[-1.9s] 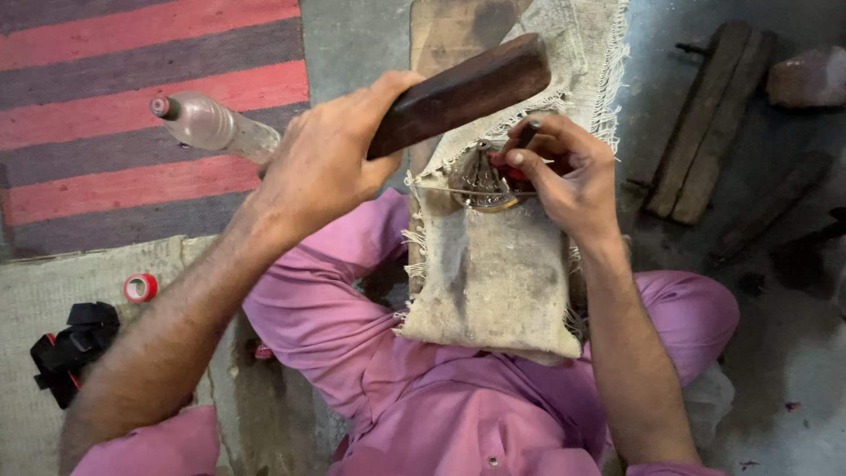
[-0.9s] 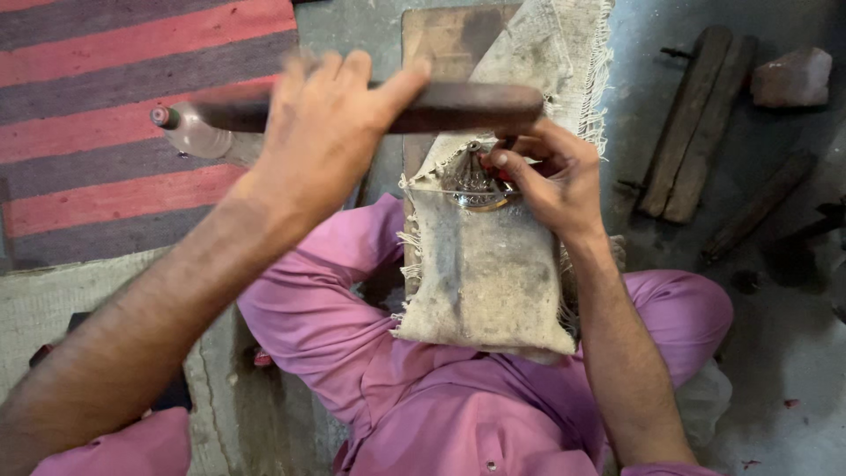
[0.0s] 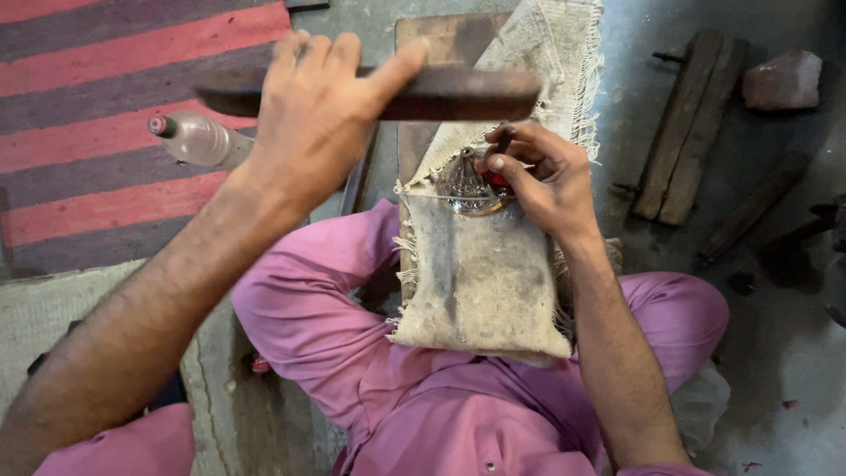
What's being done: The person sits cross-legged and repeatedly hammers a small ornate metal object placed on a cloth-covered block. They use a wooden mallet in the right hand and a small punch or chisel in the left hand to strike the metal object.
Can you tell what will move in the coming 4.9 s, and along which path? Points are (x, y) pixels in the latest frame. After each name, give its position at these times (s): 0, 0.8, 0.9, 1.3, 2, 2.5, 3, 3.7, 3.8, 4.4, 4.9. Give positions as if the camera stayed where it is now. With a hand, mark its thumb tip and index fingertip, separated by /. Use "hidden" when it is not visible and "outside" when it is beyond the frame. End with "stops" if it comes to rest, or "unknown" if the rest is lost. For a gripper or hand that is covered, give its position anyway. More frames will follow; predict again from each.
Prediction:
dark wooden mallet stick: (368, 93) (405, 82) (408, 85) (366, 76) (360, 191) (360, 299) (360, 299) (348, 284) (342, 255) (308, 185) (327, 174)
small dark metal punch: (500, 147) (507, 140) (507, 139) (504, 144) (553, 127) (560, 129) (603, 170) (482, 166) (478, 165) stops
left hand: (367, 89)/(421, 41) (390, 114)/(423, 31) (390, 117)/(428, 38) (381, 73)/(439, 34) (360, 218)/(371, 153) (481, 200)/(440, 129) (482, 232)/(499, 155) (381, 300)/(375, 253) (375, 268)/(360, 228) (344, 158)/(387, 113) (351, 173)/(379, 102)
right hand: (493, 159)/(492, 133) (499, 148)/(501, 132) (499, 147)/(501, 131) (498, 152)/(499, 134) (555, 118)/(555, 103) (562, 111)/(565, 91) (603, 160)/(610, 150) (477, 168)/(478, 147) (473, 167)/(476, 145) (468, 171)/(475, 149) (465, 172)/(473, 148)

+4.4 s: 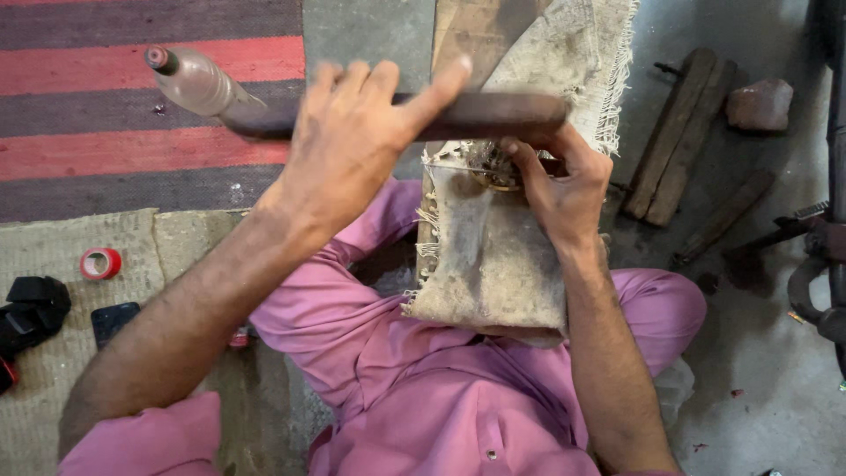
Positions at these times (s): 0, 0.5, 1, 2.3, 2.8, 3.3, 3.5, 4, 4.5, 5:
dark wooden mallet stick: (394, 116) (420, 105) (388, 107) (376, 90) (447, 92) (430, 94) (436, 93) (436, 84) (430, 71) (479, 60)
small dark metal punch: (522, 137) (519, 139) (518, 138) (533, 130) (534, 129) (529, 132) (530, 132) (529, 129) (530, 127) (541, 122)
left hand: (395, 107)/(464, 58) (403, 123)/(459, 44) (397, 92)/(458, 51) (396, 82)/(456, 31) (424, 127)/(465, 28) (397, 100)/(481, 40) (397, 95)/(476, 41) (396, 82)/(475, 28) (398, 68)/(477, 23) (425, 105)/(490, 4)
right hand: (511, 141)/(522, 118) (509, 140)/(522, 116) (510, 139)/(518, 123) (531, 130)/(532, 110) (527, 134)/(531, 114) (521, 140)/(529, 112) (519, 140)/(527, 115) (522, 138)/(526, 115) (524, 137)/(524, 116) (533, 131)/(537, 109)

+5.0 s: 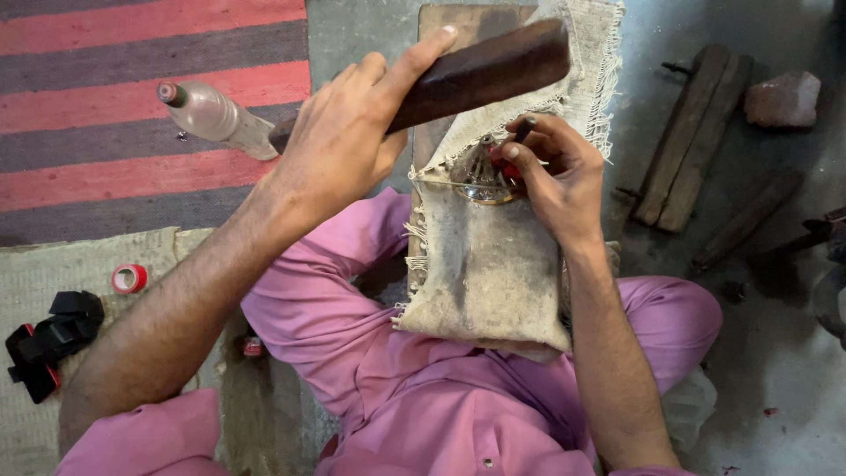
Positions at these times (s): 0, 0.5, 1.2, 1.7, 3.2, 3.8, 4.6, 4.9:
dark wooden mallet stick: (420, 93) (424, 81) (412, 100) (400, 92) (417, 67) (404, 56) (372, 267) (360, 272)
small dark metal punch: (517, 138) (512, 140) (523, 133) (519, 137) (524, 126) (521, 130) (565, 110) (601, 122)
ornate perforated brass cone: (486, 173) (486, 173) (486, 173) (486, 173) (486, 173) (486, 173) (486, 173) (503, 161)
left hand: (397, 128)/(441, 36) (390, 105)/(450, 32) (393, 128)/(424, 47) (390, 90)/(458, 37) (386, 91)/(453, 13) (402, 68)/(476, 13) (393, 274)/(399, 220) (533, 200)/(486, 114)
right hand: (509, 147)/(513, 125) (505, 150)/(504, 131) (515, 142)/(519, 121) (510, 148)/(514, 118) (516, 138)/(516, 116) (516, 136)/(517, 116) (566, 100)/(567, 89) (609, 102)/(614, 87)

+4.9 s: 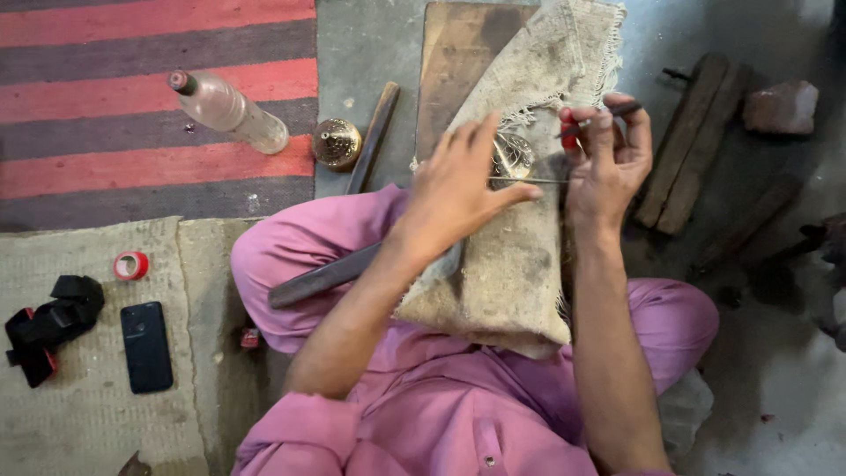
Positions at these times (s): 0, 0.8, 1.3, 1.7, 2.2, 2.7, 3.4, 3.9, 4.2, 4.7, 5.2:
dark wooden mallet stick: (360, 266) (360, 266) (354, 170) (374, 111) (360, 121) (350, 121) (346, 105) (409, 83) (372, 111) (405, 79) (376, 92)
small dark metal punch: (599, 119) (511, 137) (502, 144) (501, 144) (500, 147) (498, 148) (506, 142) (507, 142) stops
ornate perforated brass cone: (504, 157) (489, 169) stops
left hand: (532, 195)/(487, 110) (403, 247)/(399, 190) (373, 196)/(365, 131) (370, 117)/(408, 56) (373, 123)/(412, 65) (377, 108)/(417, 57) (367, 98)/(412, 56) (383, 105)/(431, 42) (364, 129)/(396, 58) (396, 120)/(422, 31) (380, 88)/(444, 36)
right hand: (607, 99)/(612, 85) (502, 144)/(507, 124) (494, 146)/(503, 125) (493, 144)/(503, 127) (490, 146)/(501, 128) (489, 147)/(496, 123) (498, 146)/(500, 120) (496, 147)/(502, 127) (510, 142)/(512, 118) (507, 148)/(515, 122) (503, 147)/(511, 119)

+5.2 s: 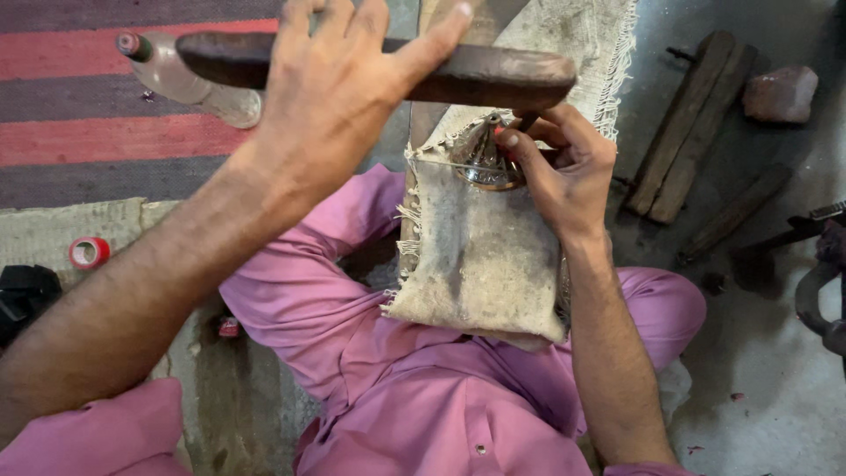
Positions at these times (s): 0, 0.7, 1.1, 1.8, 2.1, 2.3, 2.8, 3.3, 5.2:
dark wooden mallet stick: (377, 70) (432, 53) (431, 49) (387, 47) (413, 68) (411, 63) (406, 53) (415, 43) (452, 0)
small dark metal punch: (521, 128) (520, 127) (524, 124) (524, 123) (531, 113) stops
left hand: (376, 62)/(456, 2) (390, 77)/outside (396, 61)/outside (406, 45)/outside (381, 101)/(437, 14) (394, 90)/(446, 3) (416, 49)/outside (408, 64)/outside (430, 11)/outside

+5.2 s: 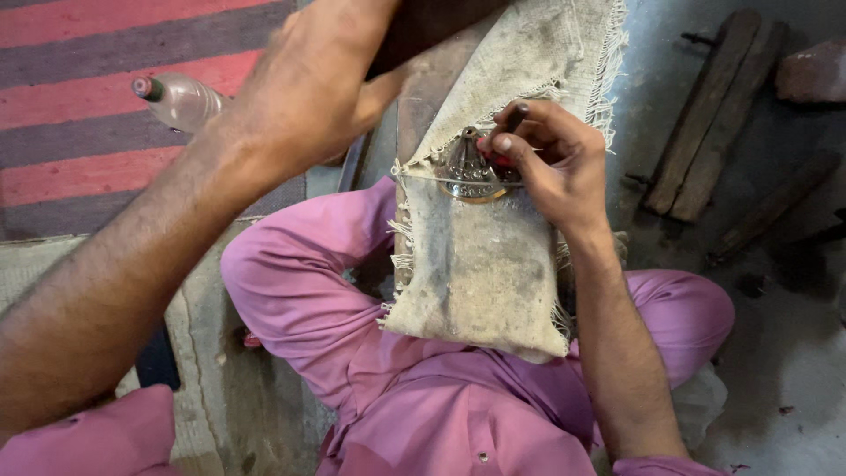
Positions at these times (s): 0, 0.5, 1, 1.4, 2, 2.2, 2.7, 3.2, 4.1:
dark wooden mallet stick: (403, 29) (333, 75) (344, 265) (334, 270) (334, 270) (337, 266) (318, 139) (305, 143) (322, 113)
small dark metal punch: (509, 127) (546, 112) (563, 109) (620, 141) (498, 138) (485, 142) (484, 142) (475, 146) (481, 142)
left hand: (381, 43)/(441, 4) (337, 104)/(374, 37) (395, 246)/(381, 178) (508, 207)/(491, 116) (392, 255)/(384, 179) (358, 284)/(359, 239) (340, 154)/(334, 73) (317, 129)/(353, 69) (312, 112)/(355, 53)
right hand: (500, 135)/(502, 119) (548, 105)/(547, 91) (565, 94)/(570, 76) (619, 133)/(628, 123) (487, 145)/(491, 117) (478, 148)/(481, 122) (474, 147)/(480, 121) (464, 148)/(469, 122) (475, 148)/(476, 121)

